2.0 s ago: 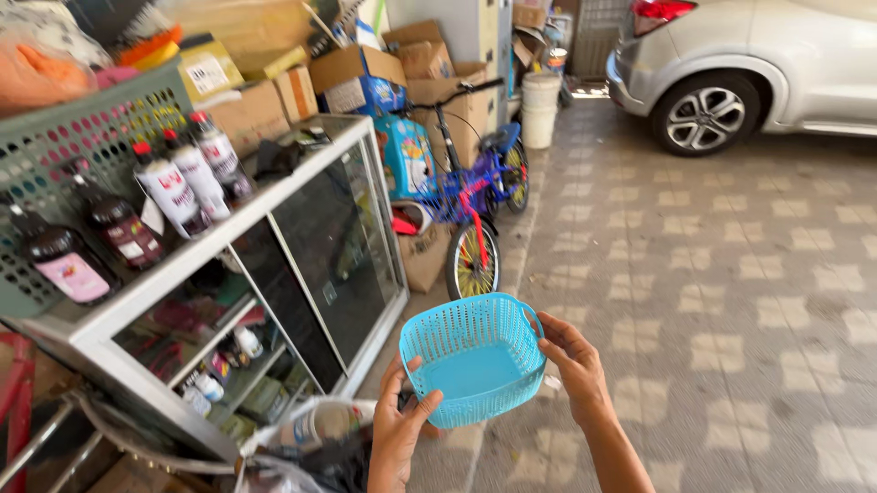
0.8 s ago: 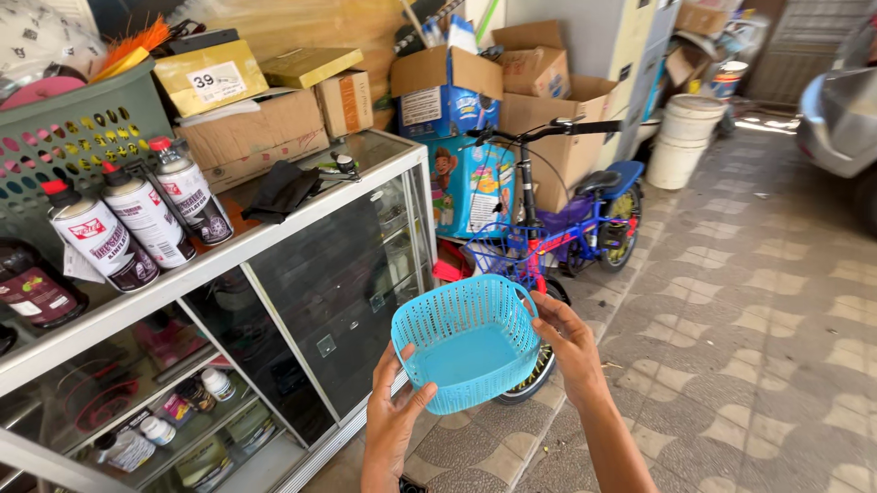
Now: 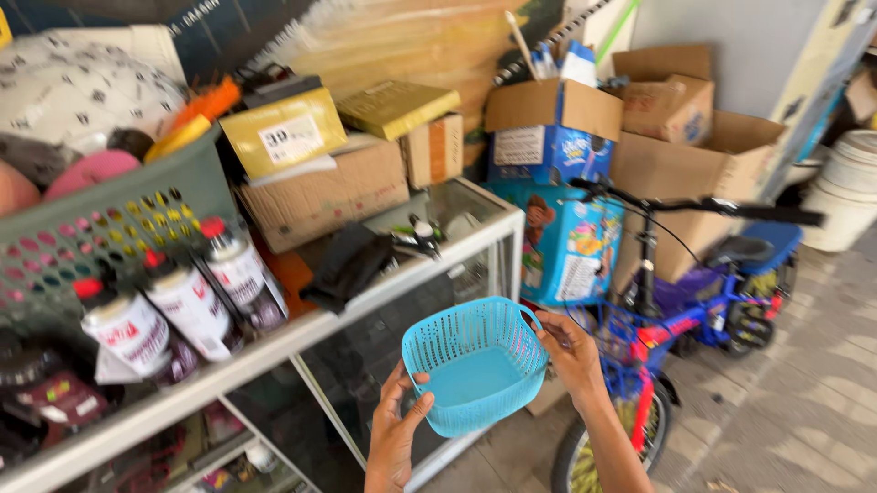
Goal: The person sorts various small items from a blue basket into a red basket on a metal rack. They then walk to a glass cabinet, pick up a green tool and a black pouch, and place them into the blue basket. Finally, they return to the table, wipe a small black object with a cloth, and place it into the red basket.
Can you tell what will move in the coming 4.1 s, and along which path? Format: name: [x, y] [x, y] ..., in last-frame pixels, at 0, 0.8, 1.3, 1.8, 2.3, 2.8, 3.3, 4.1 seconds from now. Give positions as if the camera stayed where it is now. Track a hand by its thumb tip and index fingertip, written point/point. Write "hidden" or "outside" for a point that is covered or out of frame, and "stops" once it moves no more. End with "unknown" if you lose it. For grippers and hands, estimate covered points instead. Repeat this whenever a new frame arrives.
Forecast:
blue plastic basket: [474, 364] [440, 318] [453, 310] stops
black and white dial gauge: [423, 233] [423, 233] [419, 229] [410, 230] [442, 309] stops
green pen-shaped tool: [404, 238] [404, 238] [404, 238] [404, 238] [404, 238] [404, 238] [415, 228] [435, 272]
left hand: [431, 392]/[427, 380] [399, 336]/[397, 334] [410, 328]/[411, 329] [401, 334]/[406, 337] stops
right hand: [541, 333]/[539, 317] [428, 243]/[438, 228] [420, 240]/[424, 222] [424, 227]/[421, 229] [447, 297]/[440, 301] [441, 293]/[436, 291] [435, 235]/[435, 225] [456, 261]/[450, 266]

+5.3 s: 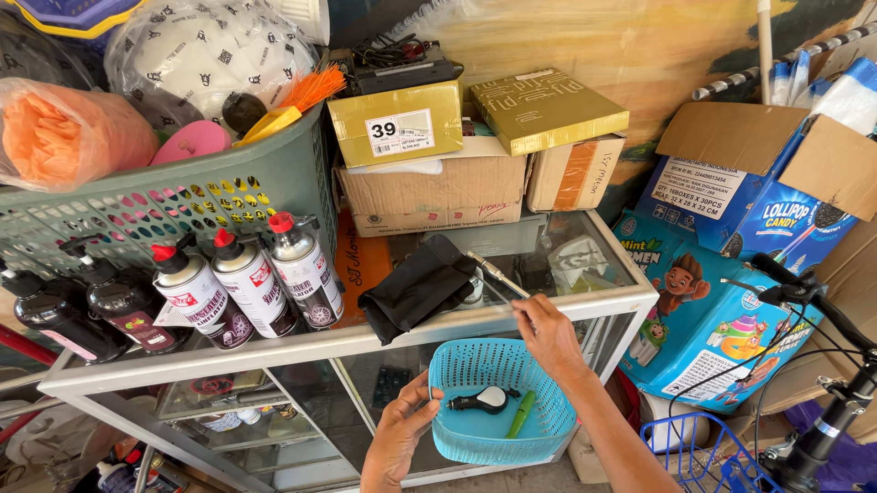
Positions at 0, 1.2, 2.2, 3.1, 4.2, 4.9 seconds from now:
blue plastic basket: [500, 401] [506, 401] [487, 402] [489, 399] [464, 414] [461, 317]
black fabric pouch: [417, 286] [417, 286] [417, 286] [417, 286] [420, 284] [521, 213]
black and white dial gauge: [486, 398] [493, 397] [476, 398] [467, 399] [454, 403] [456, 309]
green pen-shaped tool: [521, 414] [537, 422] [494, 408] [499, 425] [463, 432] [499, 318]
small steel wrench: [499, 294] [500, 415] [484, 423] [479, 427] [465, 440] [488, 335]
silver pen-shaped gauge: [497, 274] [497, 274] [493, 268] [462, 421] [425, 426] [456, 340]
left hand: [436, 400]/[440, 399] [439, 399]/[444, 398] [420, 404]/[425, 402] [421, 406]/[426, 404] [396, 424]/[402, 422] [385, 360]/[390, 337]
right hand: [517, 314]/[516, 306] [527, 386]/[522, 385] [515, 285]/[519, 285] [500, 415]/[498, 410] [439, 314]/[431, 303] [559, 221]/[563, 217]

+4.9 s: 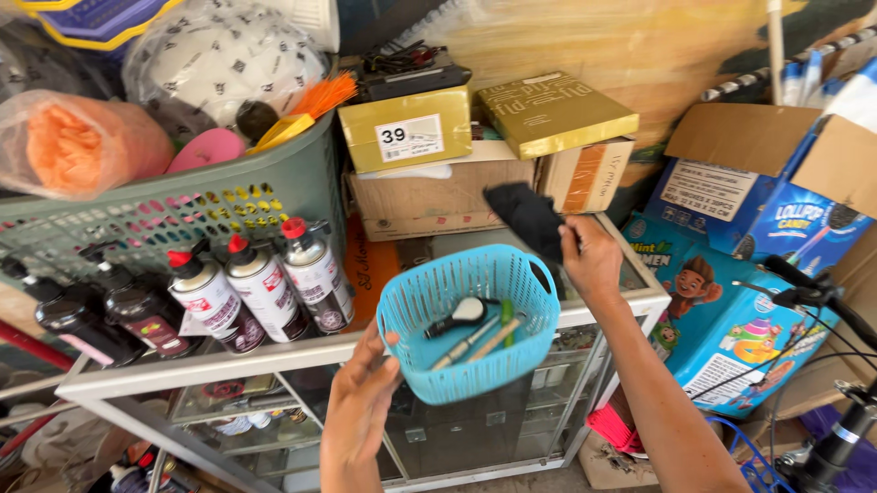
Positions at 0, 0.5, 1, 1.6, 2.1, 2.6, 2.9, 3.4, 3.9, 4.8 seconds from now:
blue plastic basket: [469, 322] [469, 284] [469, 280] [472, 276] [471, 279] [481, 282] [525, 291] [688, 386] outside outside
black fabric pouch: [526, 219] [483, 255] [488, 260] [495, 262] [489, 271] [498, 278] [542, 290] [717, 397] outside outside
left hand: [394, 365]/[399, 342] [421, 298]/[424, 285] [421, 295]/[419, 279] [423, 297]/[417, 281] [423, 294]/[423, 281] [426, 293]/[429, 276] [458, 299]/[464, 281] [591, 366]/[598, 340] outside outside
right hand: [564, 227]/[567, 222] [497, 274]/[489, 268] [493, 294]/[482, 290] [537, 252]/[543, 230] [537, 256]/[541, 231] [559, 263]/[554, 252] [618, 287]/[614, 270] [831, 425]/[822, 398] outside outside

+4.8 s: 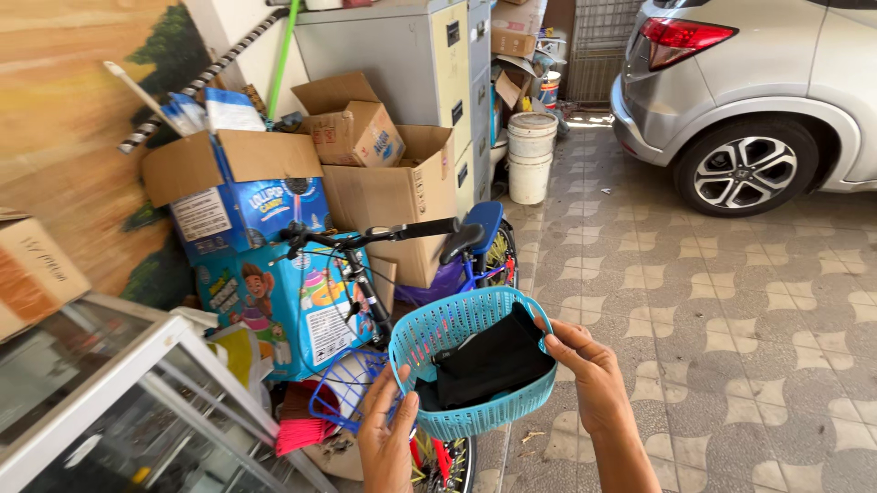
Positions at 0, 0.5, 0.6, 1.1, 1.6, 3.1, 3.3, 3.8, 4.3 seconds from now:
blue plastic basket: [471, 360] [425, 445] [420, 464] outside outside hidden hidden hidden hidden
black fabric pouch: [489, 362] [442, 444] [438, 461] outside outside hidden hidden hidden hidden
left hand: [412, 397]/[404, 371] outside/[348, 459] outside/[340, 480] outside outside unknown
right hand: [550, 342]/[541, 326] [510, 421]/[501, 399] [505, 432]/[496, 409] outside/[492, 462] outside unknown

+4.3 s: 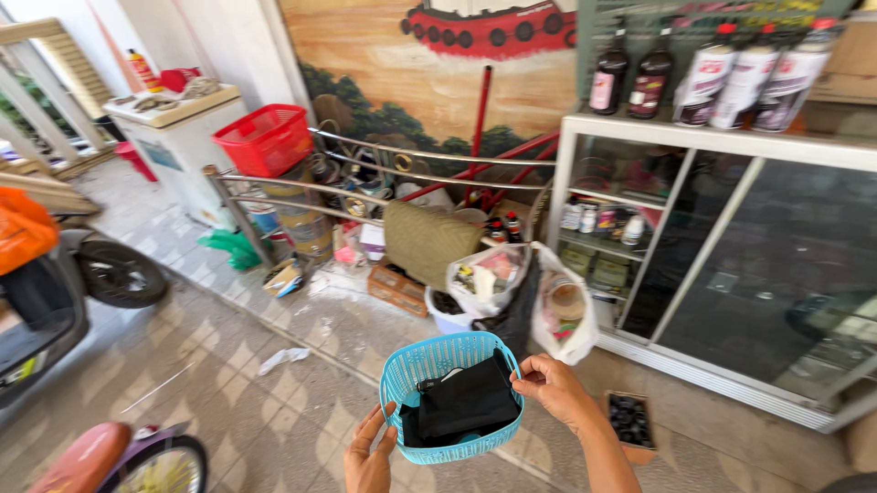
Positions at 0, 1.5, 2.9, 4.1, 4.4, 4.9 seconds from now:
blue plastic basket: [451, 396] [360, 290] [197, 250] [128, 173] [136, 169] [137, 146]
black fabric pouch: [463, 401] [370, 295] [206, 248] [132, 175] [139, 172] [140, 148]
left hand: [394, 432]/[390, 407] [321, 328]/[320, 317] [170, 286]/[166, 281] [95, 194]/[95, 187] [105, 189]/[104, 182] [109, 162]/[109, 158]
right hand: [514, 388]/[515, 382] [406, 273]/[406, 268] [228, 215]/[227, 217] [169, 165]/[169, 162] [172, 160]/[172, 158] [171, 139]/[171, 137]

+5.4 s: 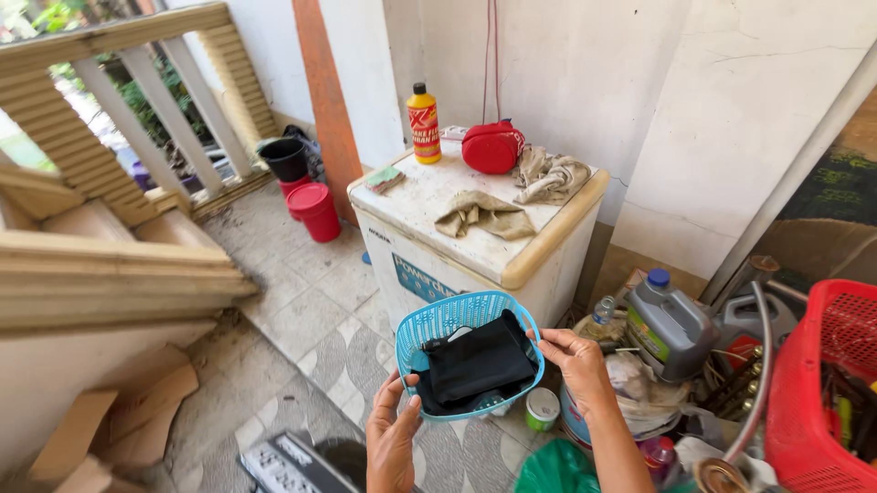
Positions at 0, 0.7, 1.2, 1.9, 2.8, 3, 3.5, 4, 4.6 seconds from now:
blue plastic basket: [469, 355] [419, 226] [421, 179] [441, 192] [442, 200] stops
black fabric pouch: [476, 364] [423, 230] [422, 181] [432, 188] [451, 127] [452, 121] [493, 128] [477, 144] [477, 144]
stained tan rag: [484, 215] [484, 215] [481, 232] [459, 211] stops
left hand: [418, 397]/[414, 376] [376, 259]/[375, 251] [392, 210]/[388, 202] [406, 205]/[405, 198] [408, 206]/[411, 205] [410, 210]/[408, 210] [406, 204]/[406, 206] stops
right hand: [538, 345]/[531, 333] [491, 218]/[486, 211] [489, 224]/[478, 217] [442, 209]/[438, 192] [472, 137]/[476, 133] [474, 130]/[477, 126] [506, 135]/[506, 134] [483, 155]/[486, 153] [477, 195]/[481, 200]

